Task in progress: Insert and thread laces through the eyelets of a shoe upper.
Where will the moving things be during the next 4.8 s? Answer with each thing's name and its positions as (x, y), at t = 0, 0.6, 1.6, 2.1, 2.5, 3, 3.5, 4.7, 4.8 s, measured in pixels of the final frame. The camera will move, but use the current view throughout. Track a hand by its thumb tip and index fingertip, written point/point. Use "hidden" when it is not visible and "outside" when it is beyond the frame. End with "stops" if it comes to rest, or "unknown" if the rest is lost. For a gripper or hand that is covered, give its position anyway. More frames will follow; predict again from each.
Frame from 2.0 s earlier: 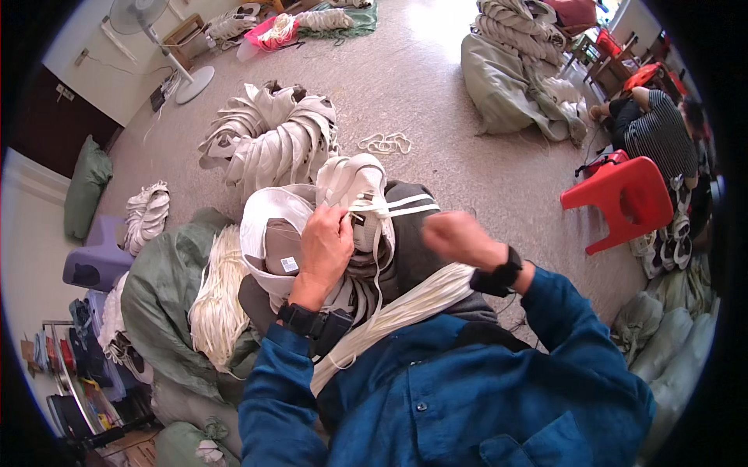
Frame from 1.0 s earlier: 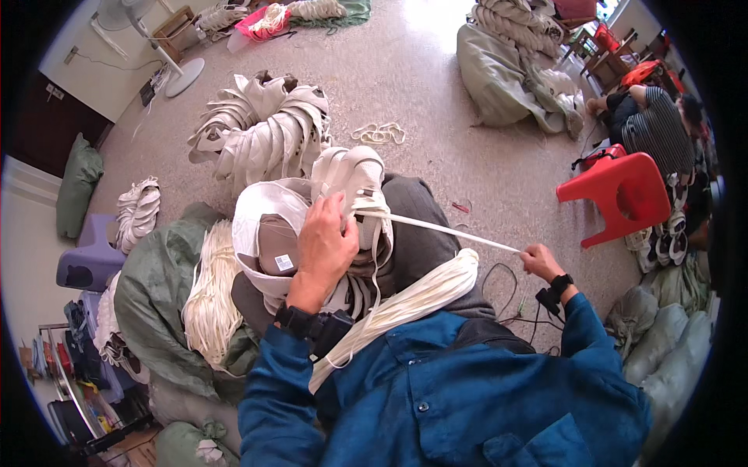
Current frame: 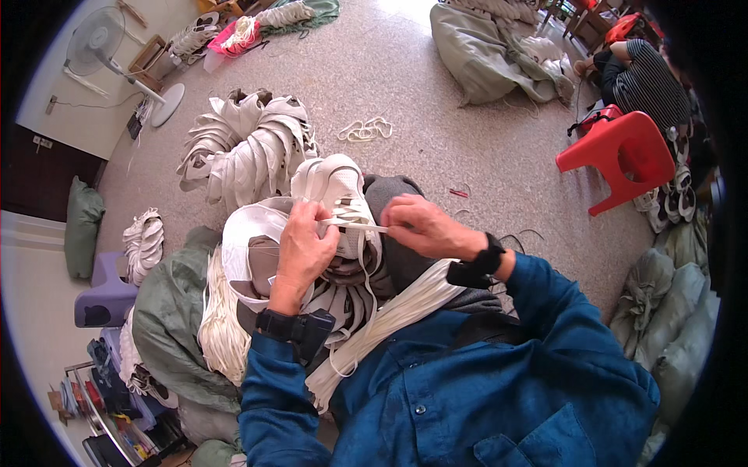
flat white shoelace: (354, 224) (363, 215) (378, 218) (359, 208) (346, 198) (351, 193) (341, 194) (365, 219) (365, 219)
left hand: (333, 226)/(324, 220) (360, 252)/(353, 239) (349, 278)/(343, 260) (325, 245)/(315, 222) (311, 234)/(312, 222) (318, 233)/(318, 217) (362, 266)/(348, 251) (353, 236)/(346, 227) (352, 239)/(344, 232)
right hand: (390, 232)/(393, 228) (440, 169)/(429, 168) (491, 160)/(483, 157) (380, 248)/(359, 220) (350, 239)/(335, 223) (353, 235)/(343, 221) (353, 218)/(350, 213) (375, 240)/(373, 221) (377, 240)/(375, 221)

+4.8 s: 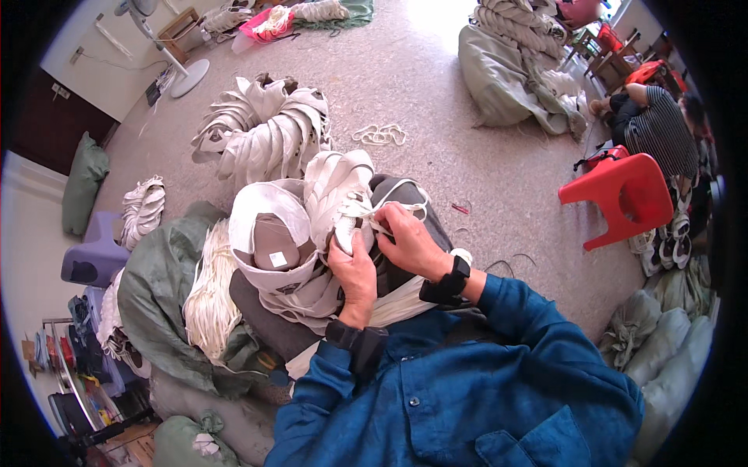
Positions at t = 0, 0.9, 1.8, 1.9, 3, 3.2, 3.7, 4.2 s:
flat white shoelace: (370, 212) (375, 216) (382, 217) (375, 215) (365, 206) (362, 205) (351, 206) (259, 228)
left hand: (355, 229)/(349, 222) (360, 229)/(360, 220) (358, 221)/(365, 218) (358, 221)/(365, 218) (359, 223)/(366, 221) (360, 222)/(366, 220) (370, 225)/(368, 218) (364, 226)/(362, 220)
right hand: (379, 234)/(380, 216) (427, 202)/(426, 219) (448, 216)/(441, 216) (401, 224)/(400, 224) (377, 218)/(376, 213) (376, 215)/(374, 209) (346, 191)/(351, 191) (157, 154)/(176, 159)

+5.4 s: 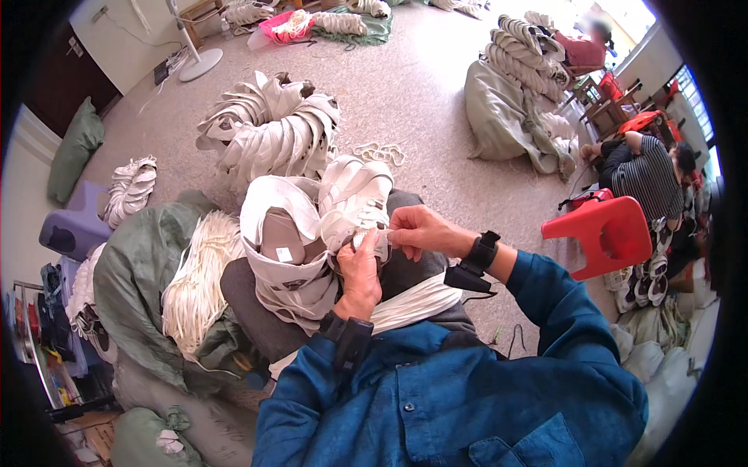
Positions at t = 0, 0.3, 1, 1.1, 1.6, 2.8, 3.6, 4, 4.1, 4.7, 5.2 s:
flat white shoelace: (369, 218) (355, 216) (364, 212) (364, 211) (380, 228) (352, 209) (346, 210) (360, 212) (359, 213) (387, 235) (369, 219)
left hand: (373, 228)/(374, 224) (375, 227)/(373, 219) (371, 222)/(377, 221) (370, 221)/(374, 219) (367, 222)/(371, 221) (367, 221)/(369, 215) (365, 228)/(370, 224) (368, 227)/(370, 222) (369, 227)/(371, 223) (363, 234)/(372, 229) (352, 240)/(349, 224)
right hand: (389, 235)/(394, 242) (355, 214)/(365, 225) (379, 223)/(386, 226) (380, 226)/(387, 230) (449, 247)/(453, 251) (374, 216)/(375, 213) (376, 226)/(378, 221) (393, 232)/(393, 229) (390, 233)/(392, 230) (516, 249)/(518, 249) (391, 234)/(393, 229)

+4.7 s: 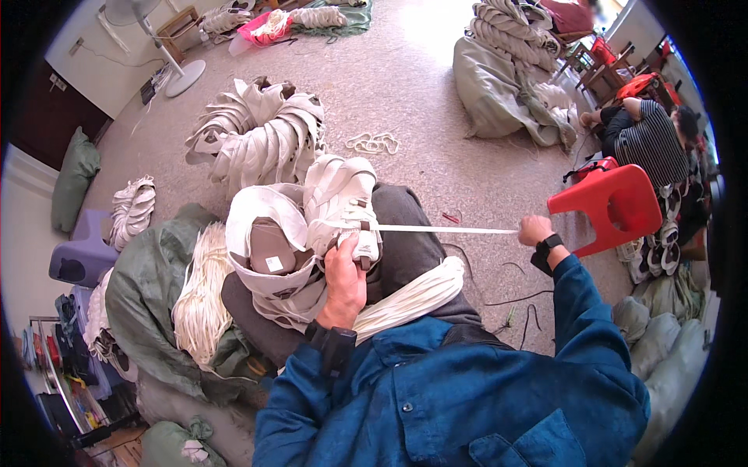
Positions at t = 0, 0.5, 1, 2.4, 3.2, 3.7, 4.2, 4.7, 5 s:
flat white shoelace: (383, 228) (354, 219) (361, 220) (358, 220) (353, 215) (366, 223) (350, 233) (349, 227) (332, 249)
left hand: (351, 234)/(359, 228) (338, 244)/(333, 228) (324, 234)/(325, 215) (357, 241)/(360, 232) (359, 238)/(363, 227) (350, 239)/(351, 237) (331, 275)/(334, 276) (306, 217)/(312, 227) (164, 297)/(172, 312)
right hand: (517, 228)/(520, 229) (378, 232)/(381, 226) (413, 207)/(405, 228) (381, 235)/(381, 235) (371, 235)/(379, 234) (364, 252)/(370, 232) (383, 218)/(387, 210) (368, 248)/(381, 240) (373, 246)/(384, 237)

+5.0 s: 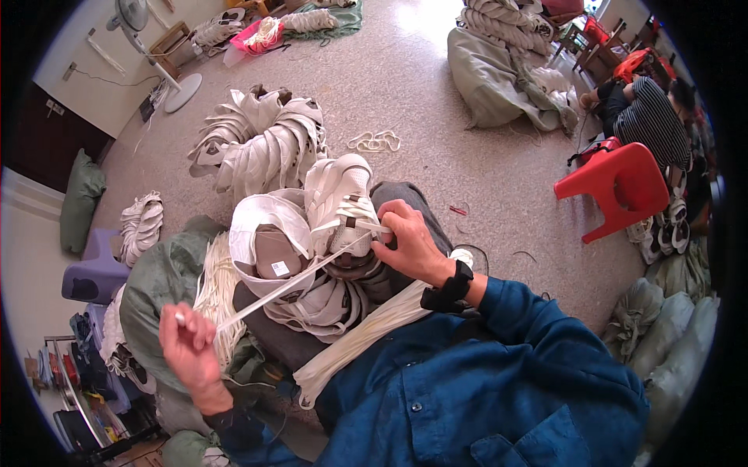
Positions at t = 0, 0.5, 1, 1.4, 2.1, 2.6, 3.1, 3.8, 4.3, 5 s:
flat white shoelace: (337, 250) (351, 222) (342, 227) (361, 211) (363, 211) (363, 214) (345, 211) (355, 225) (363, 223) (358, 238)
left hand: (175, 306)/(183, 320) (322, 240)/(319, 219) (315, 242)/(326, 219) (322, 220)/(329, 205) (329, 215)/(326, 216) (331, 218)/(329, 217) (334, 232)/(331, 223) (337, 228)/(332, 226) (324, 204)/(325, 197) (332, 223)/(334, 218)
right hand: (379, 244)/(389, 235) (378, 242)/(378, 212) (351, 239)/(348, 202) (418, 176)/(408, 184) (438, 189)/(428, 194) (437, 191)/(425, 196) (341, 160)/(333, 148) (421, 230)/(427, 229) (426, 230)/(426, 219) (420, 275)/(428, 275)

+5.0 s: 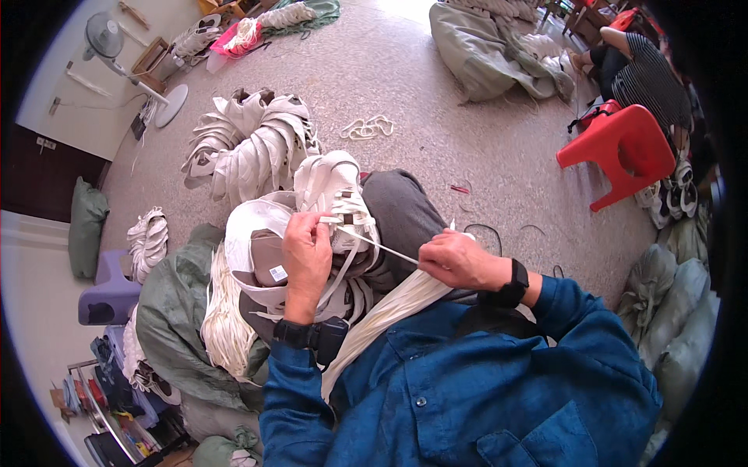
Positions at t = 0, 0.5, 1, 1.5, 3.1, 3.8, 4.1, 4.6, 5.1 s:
flat white shoelace: (353, 233) (360, 241) (356, 231) (368, 220) (350, 220) (346, 222) (345, 225) (348, 226) (342, 242)
left hand: (325, 222)/(327, 216) (363, 234)/(358, 219) (307, 227)/(312, 215) (316, 260)/(314, 246) (365, 238)/(366, 232) (333, 262)/(329, 260) (333, 251)/(329, 250) (326, 244)/(323, 243) (282, 285)/(275, 284)
right hand: (420, 265)/(428, 264) (394, 297)/(398, 289) (432, 256)/(436, 261) (530, 169)/(523, 185) (379, 233)/(381, 227) (376, 225)/(375, 218) (377, 244)/(381, 243) (375, 243)/(386, 236) (373, 244)/(383, 236)

